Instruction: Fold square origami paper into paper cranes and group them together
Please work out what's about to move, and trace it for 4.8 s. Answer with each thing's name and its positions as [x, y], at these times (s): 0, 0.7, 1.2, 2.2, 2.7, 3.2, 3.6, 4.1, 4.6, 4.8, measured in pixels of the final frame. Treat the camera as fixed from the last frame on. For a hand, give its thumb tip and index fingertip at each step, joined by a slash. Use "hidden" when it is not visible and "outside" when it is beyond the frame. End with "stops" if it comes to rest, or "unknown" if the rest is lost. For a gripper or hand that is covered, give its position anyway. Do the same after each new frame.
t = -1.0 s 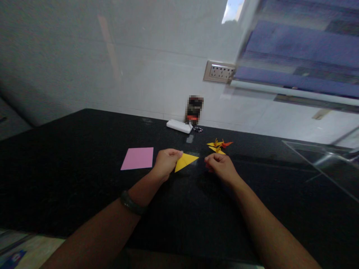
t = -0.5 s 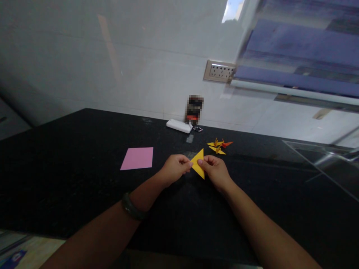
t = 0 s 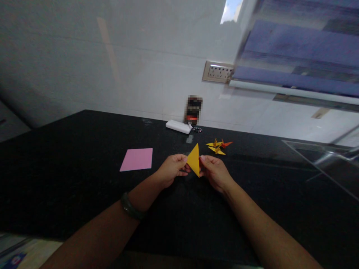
yellow origami paper: [194, 160] [196, 161] [198, 169] [197, 159] [199, 162] [196, 166] [196, 169] [196, 156] [193, 162] [191, 159]
left hand: [190, 158]/[191, 163] [189, 158]/[190, 162] [195, 160]/[194, 173] [193, 160]/[191, 164] [197, 167]/[193, 171] [198, 166]/[189, 170] [196, 157]/[194, 168] [192, 157]/[191, 161] [194, 160]/[193, 159] [191, 156]/[191, 158]
right hand: [200, 157]/[196, 163] [197, 162]/[197, 163] [199, 169]/[195, 168] [196, 161]/[200, 156] [198, 159]/[199, 163] [199, 159]/[202, 171] [197, 161]/[197, 170] [193, 162]/[197, 166] [196, 161]/[197, 166] [196, 162]/[201, 160]

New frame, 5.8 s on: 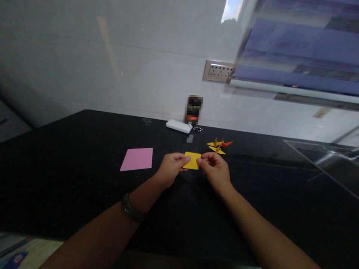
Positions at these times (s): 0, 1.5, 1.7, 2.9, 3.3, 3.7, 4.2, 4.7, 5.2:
yellow origami paper: [192, 161] [194, 163] [194, 163] [191, 164] [191, 165] [190, 166] [193, 166] [196, 167] [189, 159]
left hand: [193, 157]/[193, 159] [193, 158]/[197, 159] [193, 158]/[197, 159] [193, 158]/[192, 159] [193, 159]/[192, 162] [197, 163]/[193, 163] [183, 147]/[191, 162] [196, 166]/[194, 169] [188, 157]/[190, 157]
right hand: [198, 159]/[202, 158] [201, 161]/[196, 157] [198, 165]/[191, 160] [203, 156]/[201, 158] [193, 165]/[199, 171] [193, 166]/[198, 171] [196, 166]/[202, 171] [197, 162]/[199, 168] [196, 171]/[195, 159]

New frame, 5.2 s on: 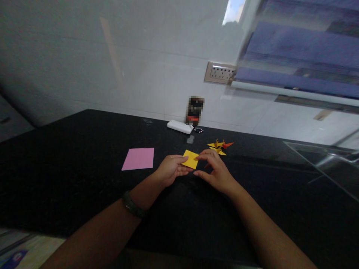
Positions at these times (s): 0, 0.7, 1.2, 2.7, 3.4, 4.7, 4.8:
yellow origami paper: [190, 159] [196, 161] [195, 161] [196, 165] [203, 161] [195, 159] [194, 159]
left hand: [189, 158]/[191, 158] [195, 162]/[198, 164] [199, 164]/[198, 170] [200, 171]/[199, 171] [194, 168]/[197, 172] [192, 158]/[192, 160] [191, 156]/[191, 156]
right hand: [197, 172]/[196, 160] [202, 161]/[200, 162] [201, 161]/[200, 163] [196, 162]/[201, 169] [204, 157]/[209, 165] [199, 162]/[200, 162] [199, 164]/[199, 163]

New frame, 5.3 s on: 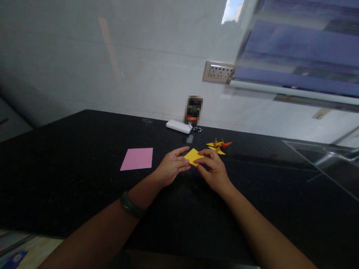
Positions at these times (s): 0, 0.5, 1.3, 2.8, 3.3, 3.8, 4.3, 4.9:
yellow origami paper: [194, 157] [195, 155] [195, 156] [194, 159] [195, 158] [192, 163] [191, 164] [189, 165]
left hand: [190, 161]/[190, 149] [189, 158]/[191, 153] [196, 161]/[192, 156] [196, 161]/[190, 167] [193, 156]/[194, 159] [193, 158]/[194, 161] [192, 158]/[195, 160] [193, 158]/[193, 163]
right hand: [199, 164]/[194, 163] [197, 162]/[194, 162] [197, 163]/[198, 164] [193, 163]/[194, 169] [193, 161]/[192, 169] [198, 161]/[195, 159] [198, 168]/[190, 162] [195, 170]/[188, 166]

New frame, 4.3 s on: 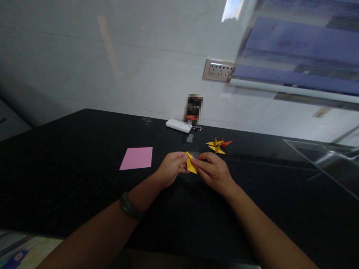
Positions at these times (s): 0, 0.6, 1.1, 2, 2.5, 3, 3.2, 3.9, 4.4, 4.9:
yellow origami paper: [191, 163] [189, 164] [189, 164] [190, 167] [192, 165] [194, 165] [194, 165] [190, 164] [195, 157] [195, 157]
left hand: [191, 157]/[194, 159] [193, 157]/[193, 163] [193, 157]/[193, 160] [190, 153]/[191, 165] [195, 159]/[191, 165] [196, 161]/[190, 167] [196, 160]/[189, 166] [193, 155]/[186, 163] [192, 156]/[189, 161] [198, 164]/[195, 165]
right hand: [198, 167]/[189, 161] [195, 169]/[188, 166] [192, 165]/[192, 167] [192, 168]/[194, 175] [188, 170]/[192, 174] [188, 170]/[193, 176] [187, 169]/[193, 175] [192, 164]/[191, 170] [197, 158]/[199, 158] [197, 159]/[197, 160]

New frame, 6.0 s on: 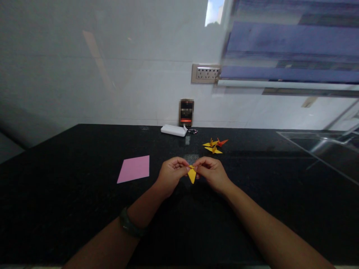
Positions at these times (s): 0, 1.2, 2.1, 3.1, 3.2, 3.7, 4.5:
yellow origami paper: [192, 174] [191, 173] [192, 173] [188, 165] [188, 166] [189, 170] [189, 166]
left hand: [191, 168]/[188, 166] [192, 167]/[191, 168] [195, 173]/[193, 178] [192, 164]/[190, 169] [192, 165]/[190, 170] [192, 167]/[191, 173] [188, 164]/[189, 170]

